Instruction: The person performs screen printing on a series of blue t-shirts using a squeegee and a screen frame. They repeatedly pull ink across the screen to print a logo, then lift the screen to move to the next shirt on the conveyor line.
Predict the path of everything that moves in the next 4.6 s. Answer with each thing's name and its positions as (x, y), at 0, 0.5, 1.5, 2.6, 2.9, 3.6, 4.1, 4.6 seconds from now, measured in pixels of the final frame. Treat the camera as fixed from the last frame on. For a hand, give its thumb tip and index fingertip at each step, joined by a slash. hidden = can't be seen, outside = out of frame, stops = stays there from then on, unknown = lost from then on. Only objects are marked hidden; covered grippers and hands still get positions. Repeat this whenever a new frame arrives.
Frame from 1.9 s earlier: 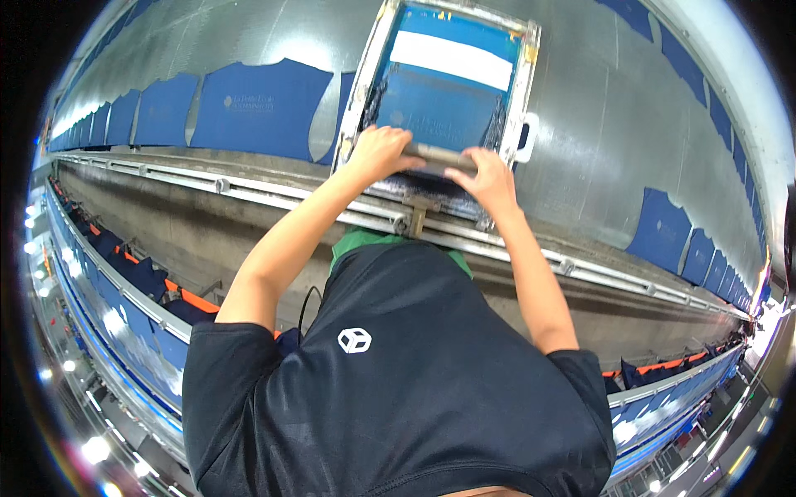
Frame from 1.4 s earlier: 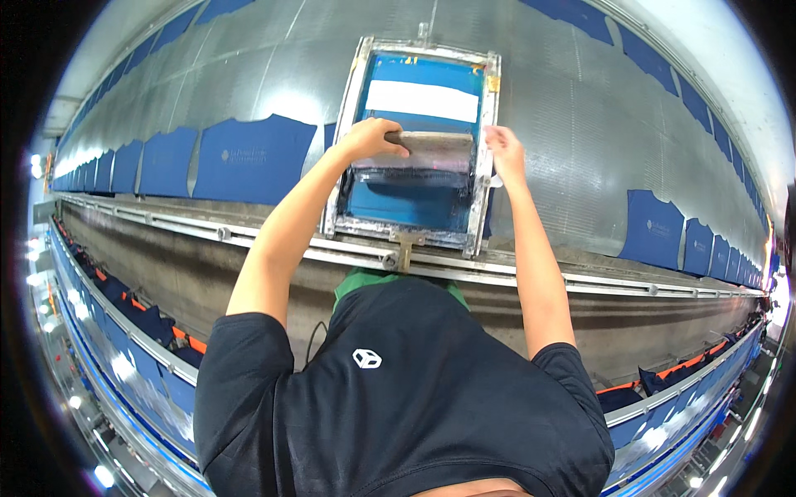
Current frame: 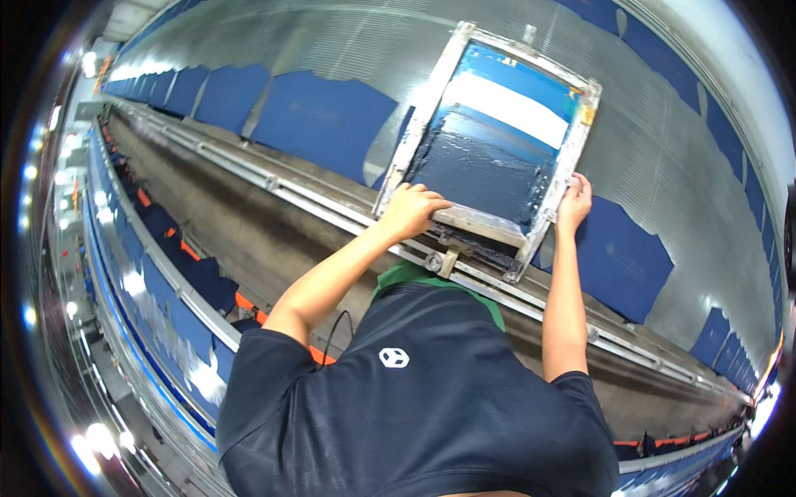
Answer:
wooden-handled squeegee: (473, 224) (516, 136) (500, 157) (486, 189) (512, 136) (483, 203) (500, 155) (496, 169)
left hand: (425, 218)/(447, 206) (475, 130)/(484, 117) (461, 154)/(466, 135) (448, 186)/(452, 173) (477, 131)/(479, 116) (470, 211)/(458, 186) (477, 155)/(478, 137) (473, 177)/(489, 159)
right hand: (577, 180)/(576, 174) (547, 160)/(558, 139) (529, 181)/(542, 166) (512, 212)/(523, 202) (536, 157)/(549, 150) (492, 218)/(513, 206) (588, 175)/(593, 172) (580, 170)/(578, 167)

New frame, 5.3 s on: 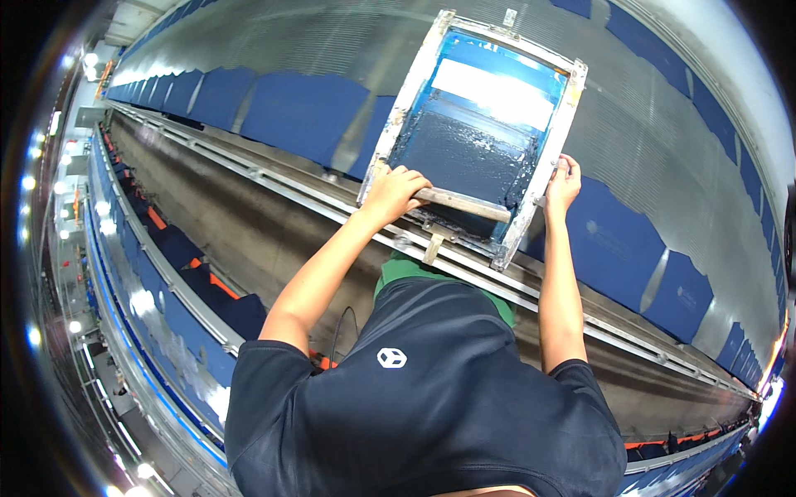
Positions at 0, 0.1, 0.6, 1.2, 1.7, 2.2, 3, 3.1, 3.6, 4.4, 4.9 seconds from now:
wooden-handled squeegee: (455, 204) (445, 204) (479, 129) (451, 193) (470, 137) (460, 168) (487, 110) (485, 119) (447, 186) (473, 131) (443, 189)
left hand: (422, 205)/(428, 187) (401, 199)/(416, 185) (433, 124)/(447, 113) (404, 182)/(426, 175) (428, 135)/(438, 121) (418, 163)/(428, 150) (446, 109)/(453, 97) (443, 113)/(451, 100) (426, 188)/(419, 166) (452, 133)/(454, 113) (417, 199)/(434, 181)
right hand: (563, 159)/(559, 157) (557, 157)/(556, 153) (552, 164)/(560, 147) (494, 223)/(494, 197) (509, 161)/(521, 146) (492, 192)/(507, 178) (517, 135)/(533, 122) (513, 140)/(529, 129) (470, 207)/(482, 187) (563, 161)/(571, 160) (564, 141)/(564, 139)

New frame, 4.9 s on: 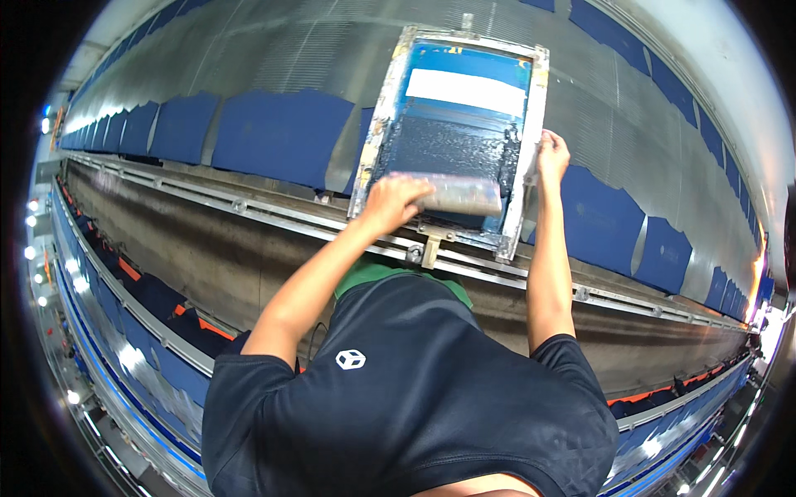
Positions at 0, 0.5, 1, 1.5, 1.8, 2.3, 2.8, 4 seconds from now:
wooden-handled squeegee: (442, 195) (390, 190) (397, 166) (422, 95) (399, 161) (399, 146) (397, 163) (395, 168)
metal screen printing frame with blue mesh: (454, 137) (407, 113) stops
left hand: (416, 209)/(432, 188) (354, 197)/(362, 174) (346, 168)/(371, 152) (384, 96)/(395, 81) (355, 158)/(377, 147) (354, 148)/(369, 134) (359, 165)/(365, 151) (352, 163)/(367, 153)
right hand: (544, 135)/(542, 133) (506, 126)/(503, 124) (503, 129)/(503, 128) (459, 116)/(466, 103) (444, 179)/(442, 159) (437, 167)/(451, 159) (428, 181)/(443, 169) (430, 184)/(437, 171)

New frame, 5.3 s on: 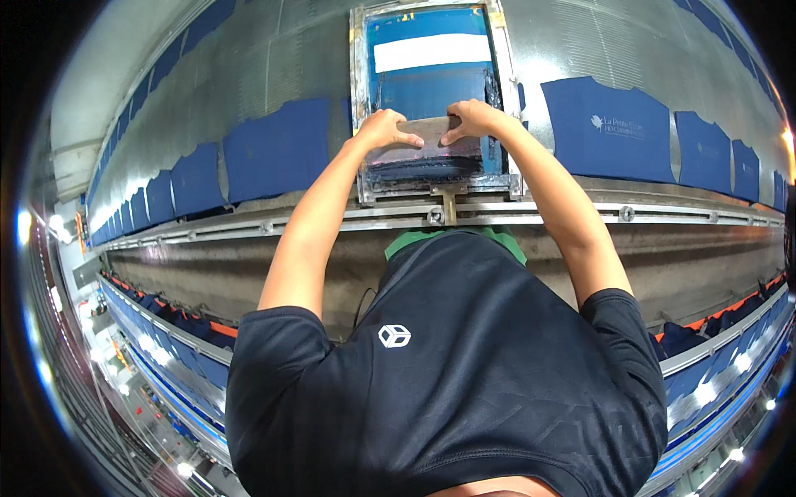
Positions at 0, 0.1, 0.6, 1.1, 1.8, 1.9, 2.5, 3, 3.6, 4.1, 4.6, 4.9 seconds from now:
wooden-handled squeegee: (424, 140) (422, 133) (438, 92) (440, 160) (418, 170) (418, 169) (419, 76) (424, 131) (416, 100) (416, 137) (420, 155) (418, 70)
metal screen printing frame with blue mesh: (434, 97) (434, 97) (435, 93) (435, 90) (413, 96) stops
left hand: (421, 146)/(401, 131) (413, 136)/(400, 120) (413, 107)/(420, 90) (415, 185)/(430, 160) (379, 184)/(385, 165) (379, 185)/(387, 165) (380, 95)/(383, 77) (379, 140)/(393, 126) (378, 117)/(377, 101) (384, 146)/(384, 132) (383, 160)/(389, 146) (384, 86)/(383, 75)
right hand: (445, 138)/(453, 118) (447, 102)/(453, 87) (514, 81)/(523, 77) (522, 58)/(521, 55) (504, 75)/(501, 73) (504, 75)/(502, 74) (483, 78)/(480, 55) (467, 134)/(462, 121) (456, 105)/(464, 95) (456, 138)/(463, 127) (460, 151)/(463, 140) (454, 79)/(465, 67)

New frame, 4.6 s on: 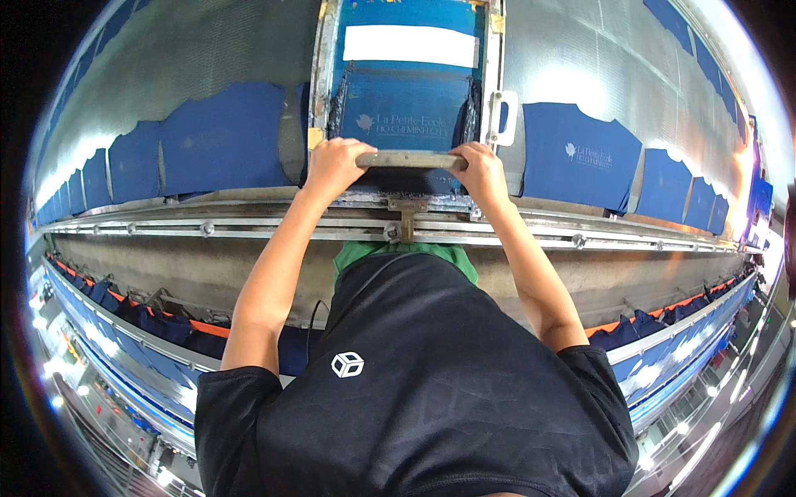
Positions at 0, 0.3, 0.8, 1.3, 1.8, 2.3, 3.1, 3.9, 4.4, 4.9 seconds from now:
wooden-handled squeegee: (407, 160) (420, 63) (404, 183) (398, 155) (417, 85) (392, 192) (214, 182) (217, 161) (207, 141) (211, 161)
metal screen printing frame with blue mesh: (407, 94) (407, 94) (407, 94) (407, 94) (407, 94) (391, 92) (215, 109) (198, 119) stops
left hand: (363, 161)/(372, 146) (376, 75)/(376, 61) (365, 186)/(368, 170) (396, 151)/(378, 129) (395, 98)/(397, 79) (369, 215)/(381, 187) (190, 197)/(196, 178) (190, 174)/(199, 154) (183, 156)/(189, 141) (190, 165)/(194, 152)
right hand: (450, 162)/(456, 150) (458, 81)/(472, 69) (448, 191)/(452, 175) (422, 141)/(441, 130) (495, 87)/(500, 85) (509, 69)/(507, 66) (288, 78)/(295, 75) (249, 165)/(238, 147) (232, 143)/(241, 128) (234, 160)/(238, 148)

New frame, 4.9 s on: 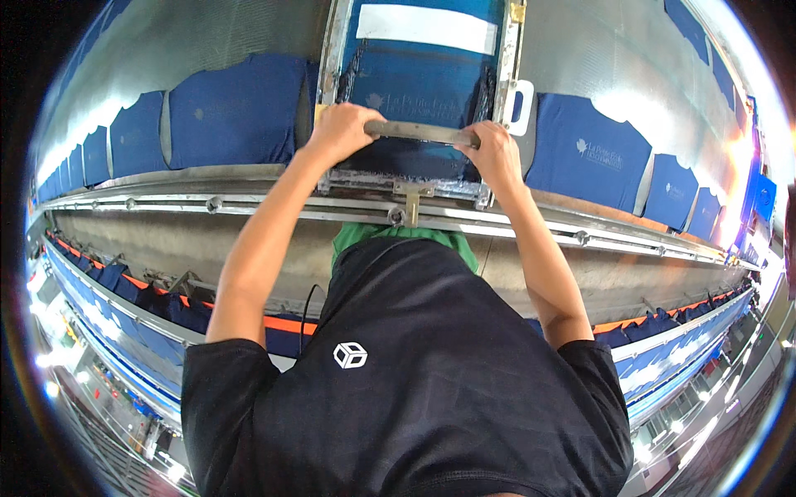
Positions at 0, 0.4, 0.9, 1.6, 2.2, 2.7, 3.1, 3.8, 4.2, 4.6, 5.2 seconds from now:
wooden-handled squeegee: (419, 133) (421, 114) (430, 51) (416, 137) (429, 73) (402, 157) (253, 157) (220, 91) (228, 84) (215, 179) (223, 121)
metal screen printing frame with blue mesh: (420, 80) (420, 80) (420, 80) (420, 80) (420, 80) (416, 69) (237, 81) (202, 92) stops
left hand: (374, 129)/(382, 114) (371, 111)/(384, 99) (384, 60)/(386, 46) (413, 150)/(382, 132) (403, 80)/(403, 59) (375, 175)/(394, 152) (233, 174)/(232, 151) (195, 110)/(202, 92) (201, 99)/(214, 83) (194, 192)/(204, 171) (201, 131)/(207, 115)
right hand: (462, 141)/(471, 131) (463, 125)/(471, 112) (469, 72)/(479, 61) (436, 149)/(453, 130) (527, 84)/(534, 82) (527, 66)/(528, 61) (356, 49)/(357, 42) (293, 56)/(306, 44) (258, 90)/(258, 73) (250, 194)/(241, 171) (250, 123)/(255, 109)

